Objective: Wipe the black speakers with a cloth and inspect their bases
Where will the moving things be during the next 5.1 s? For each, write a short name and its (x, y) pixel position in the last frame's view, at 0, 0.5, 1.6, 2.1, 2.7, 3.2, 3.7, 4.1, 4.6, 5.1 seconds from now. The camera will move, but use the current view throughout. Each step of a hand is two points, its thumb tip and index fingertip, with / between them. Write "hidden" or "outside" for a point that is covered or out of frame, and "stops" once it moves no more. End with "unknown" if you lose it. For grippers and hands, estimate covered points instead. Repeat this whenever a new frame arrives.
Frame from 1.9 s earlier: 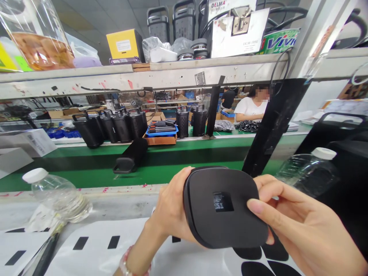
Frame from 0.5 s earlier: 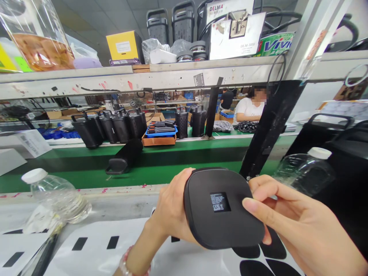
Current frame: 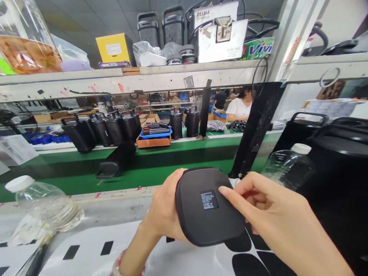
black speaker with handle: (208, 205) (201, 194) (193, 179) (214, 188) (195, 202) (192, 201) (193, 206) (210, 205) (210, 207) (207, 206)
black base pad with square cutout: (212, 206) (199, 191) (161, 166) hidden hidden hidden hidden hidden hidden hidden
white cloth: hidden hidden hidden hidden (231, 183) (229, 182) (215, 188) (200, 208) (207, 200) (261, 186)
left hand: (209, 239)/(183, 168) (202, 219)/(173, 158) (169, 196)/(154, 149) (160, 170)/(168, 159) (160, 190)/(157, 182) (156, 190)/(157, 183) (180, 216)/(163, 187) (188, 234)/(169, 190) (181, 227)/(171, 191) (181, 222)/(173, 189)
right hand: (221, 186)/(238, 202) (207, 180)/(196, 157) (238, 174)/(235, 185) (283, 178)/(282, 190) (238, 179)/(232, 178) (232, 189)/(228, 186) (220, 186)/(217, 176) (192, 208)/(186, 190) (193, 206)/(189, 188) (262, 170)/(249, 171)

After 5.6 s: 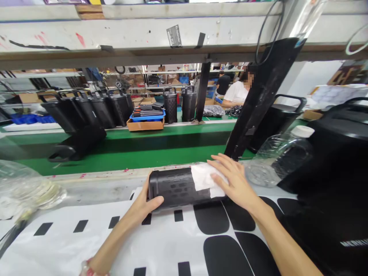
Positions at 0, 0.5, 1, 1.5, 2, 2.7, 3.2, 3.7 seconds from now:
black speaker with handle: (187, 186) (196, 191) (198, 191) (197, 192) (196, 188) (189, 188) (199, 192) (196, 192)
white cloth: (207, 178) (190, 189) (218, 178) (241, 169) (240, 163) (200, 183) (177, 184) (250, 204)
left hand: (161, 197)/(149, 170) (169, 217)/(156, 177) (169, 214)/(159, 180) (164, 203)/(158, 179) (171, 211)/(152, 171) (170, 210)/(155, 171) (169, 213)/(159, 174) (170, 213)/(154, 171)
right hand: (214, 172)/(208, 163) (172, 187)/(171, 169) unknown

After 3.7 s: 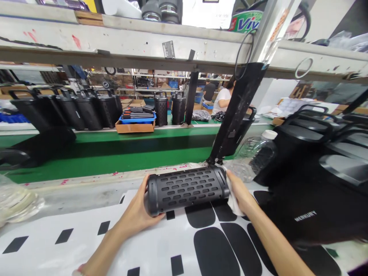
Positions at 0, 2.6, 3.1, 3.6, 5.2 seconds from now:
black speaker with handle: (187, 190) (186, 177) (192, 177) (196, 173) (186, 146)
white cloth: (233, 197) (204, 135) hidden hidden hidden
left hand: (162, 212)/(147, 172) (191, 181)/(170, 138) (196, 185)/(170, 141) (199, 189)/(170, 142) (154, 178)/(106, 122)
right hand: (232, 166)/(229, 180) (198, 135)/(195, 136) unknown

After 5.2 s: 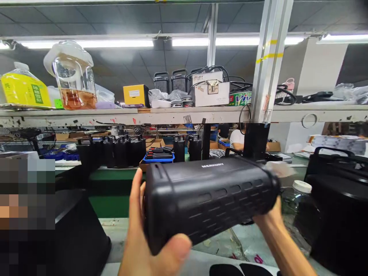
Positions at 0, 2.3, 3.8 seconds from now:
black speaker with handle: (207, 199) (164, 197) (164, 197)
left hand: (188, 232)/(149, 177) outside outside

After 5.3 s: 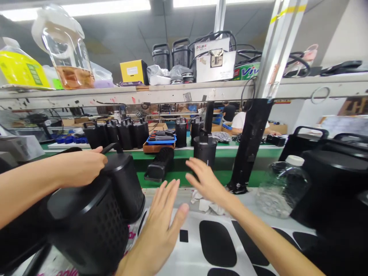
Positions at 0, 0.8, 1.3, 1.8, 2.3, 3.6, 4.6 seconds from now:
black speaker with handle: (204, 150) (226, 155) (209, 180) (202, 187) (194, 185) (206, 192) (202, 209)
black base pad with square cutout: hidden hidden outside outside outside (316, 254) (221, 210)
left hand: (183, 206)/(177, 183) (186, 193)/(190, 189) (154, 153)/(173, 149) (211, 191)/(175, 147) (207, 186)/(178, 153) (212, 214)/(189, 177) (206, 241)/(186, 175)
right hand: (188, 174)/(185, 163) (240, 140)/(256, 158) (257, 228)/(254, 222) outside/(209, 262) (214, 265)/(211, 263) (327, 227)/(343, 235) (237, 199)/(253, 203)

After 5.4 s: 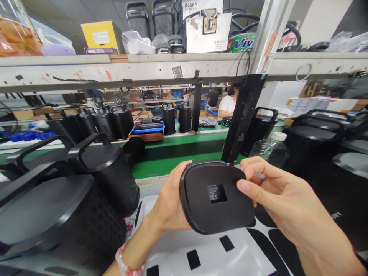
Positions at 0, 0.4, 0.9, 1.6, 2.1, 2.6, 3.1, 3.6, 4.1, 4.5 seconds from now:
black speaker with handle: (212, 196) (211, 195) (211, 195) (211, 195) (211, 195) (211, 196) (213, 197) (214, 199) (214, 197) (203, 189)
black base pad with square cutout: (220, 199) (219, 198) (218, 196) (222, 194) (220, 198) (219, 199) (220, 199) (219, 200) (215, 197) (203, 187)
left hand: (212, 224)/(189, 164) (211, 220)/(186, 164) (211, 219)/(185, 164) (210, 219)/(188, 165) (209, 215)/(187, 164) (211, 219)/(190, 164) (212, 221)/(190, 166) (213, 224)/(192, 166) (211, 221)/(190, 164) (205, 215)/(176, 166)
right hand: (236, 181)/(248, 186) (235, 183)/(246, 186) (235, 183)/(245, 188) (239, 180)/(250, 187) (236, 183)/(246, 188) (235, 182)/(245, 188) (237, 184)/(246, 189) (236, 185)/(243, 187) (237, 168)/(254, 174) (228, 176)/(220, 154)

